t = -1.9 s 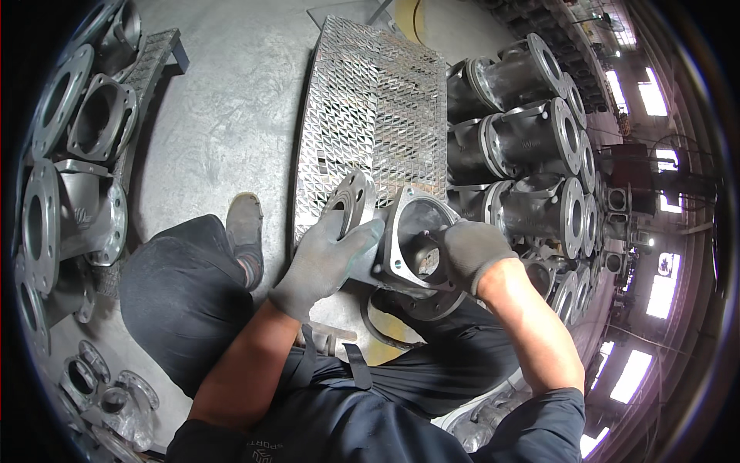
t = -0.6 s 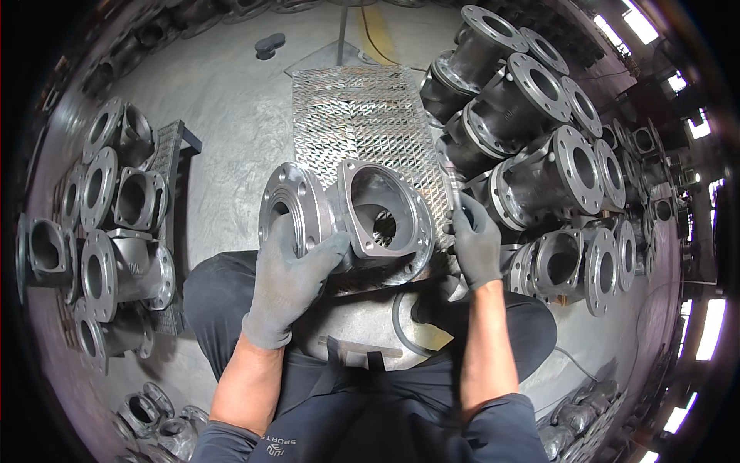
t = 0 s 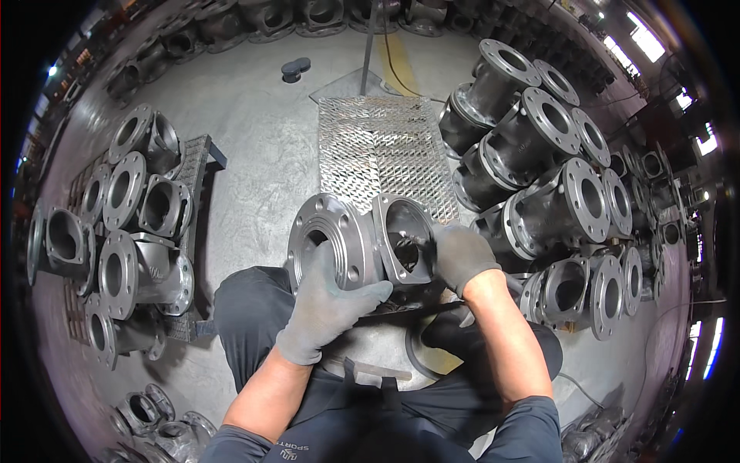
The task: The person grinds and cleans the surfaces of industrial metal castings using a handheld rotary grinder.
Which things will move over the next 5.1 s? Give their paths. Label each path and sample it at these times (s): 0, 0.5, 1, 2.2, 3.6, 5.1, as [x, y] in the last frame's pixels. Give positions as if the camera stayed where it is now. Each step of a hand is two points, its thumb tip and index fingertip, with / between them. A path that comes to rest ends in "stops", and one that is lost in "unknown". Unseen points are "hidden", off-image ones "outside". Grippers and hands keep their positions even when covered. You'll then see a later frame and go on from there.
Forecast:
flanged metal valve casting: [368, 245] [363, 242] [368, 257] [381, 254] stops
handheld rotary grinder with hose: [472, 251] [473, 263] [457, 227] [387, 204] [386, 205] [376, 210]
left hand: [384, 286]/[362, 247] [396, 258]/[376, 232] [357, 294]/[345, 251] [345, 291]/[334, 236] [352, 289]/[338, 238] [345, 293]/[337, 244]
right hand: [440, 246]/[438, 242] [477, 279]/[476, 255] [471, 241]/[460, 218] [398, 209]/[385, 203] [394, 212]/[388, 205] [391, 221]/[380, 209]

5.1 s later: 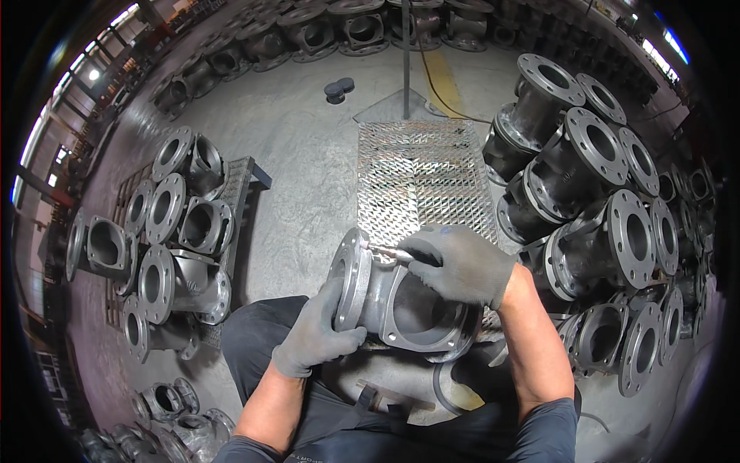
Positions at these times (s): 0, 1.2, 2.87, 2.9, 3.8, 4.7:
flanged metal valve casting: [399, 299] [440, 272] [383, 312] [384, 312] [378, 312] [375, 312]
handheld rotary grinder with hose: [400, 255] [501, 301] [449, 341] [448, 338] [454, 320] [452, 326]
left hand: [361, 334]/[361, 284] [407, 332]/[405, 287] [385, 355]/[355, 317] [385, 356]/[355, 318] [377, 359]/[352, 320] [383, 356]/[356, 318]
right hand: [414, 267]/[405, 253] [496, 300]/[488, 295] [445, 348]/[448, 321] [445, 346]/[448, 319] [449, 322]/[442, 299] [455, 334]/[451, 309]

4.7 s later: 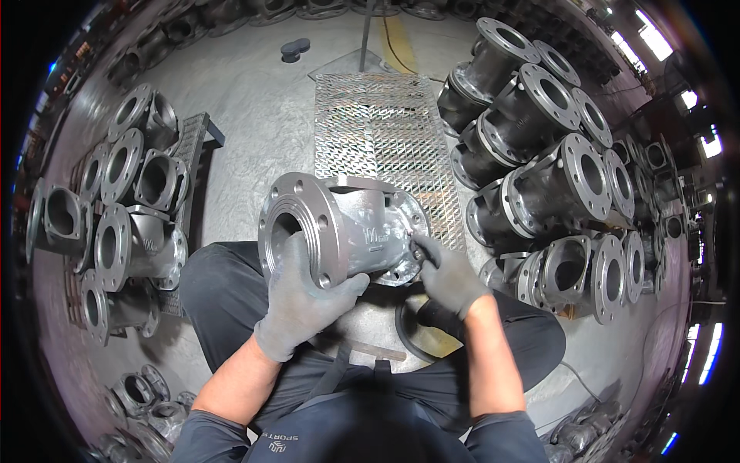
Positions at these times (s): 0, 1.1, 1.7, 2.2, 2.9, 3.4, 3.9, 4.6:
flanged metal valve casting: [345, 231] [353, 231] [354, 231] [355, 221] [350, 211] [351, 210] [348, 210] [345, 212]
handheld rotary grinder with hose: [420, 255] [410, 246] [403, 260] [407, 269] [401, 241] [404, 258] [407, 267] [394, 271]
left hand: [358, 280]/[325, 240] [352, 276]/[324, 240] [353, 274]/[324, 239] [348, 253]/[325, 222] [341, 236]/[319, 206] [346, 236]/[328, 201] [352, 251]/[325, 205] [342, 252]/[313, 216]
right hand: [424, 262]/[417, 238] [410, 256]/[393, 227] [406, 273]/[396, 239] [403, 281]/[404, 250] [398, 250]/[400, 218] [402, 267]/[405, 237] [407, 274]/[407, 246] [392, 279]/[393, 251]

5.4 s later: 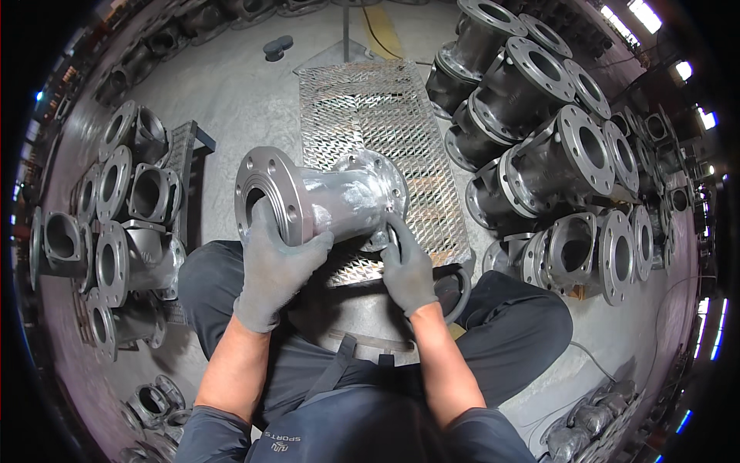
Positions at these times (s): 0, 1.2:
handheld rotary grinder with hose: [392, 237] [398, 262]
right hand: [390, 248]/[390, 218] [396, 277]/[397, 245]

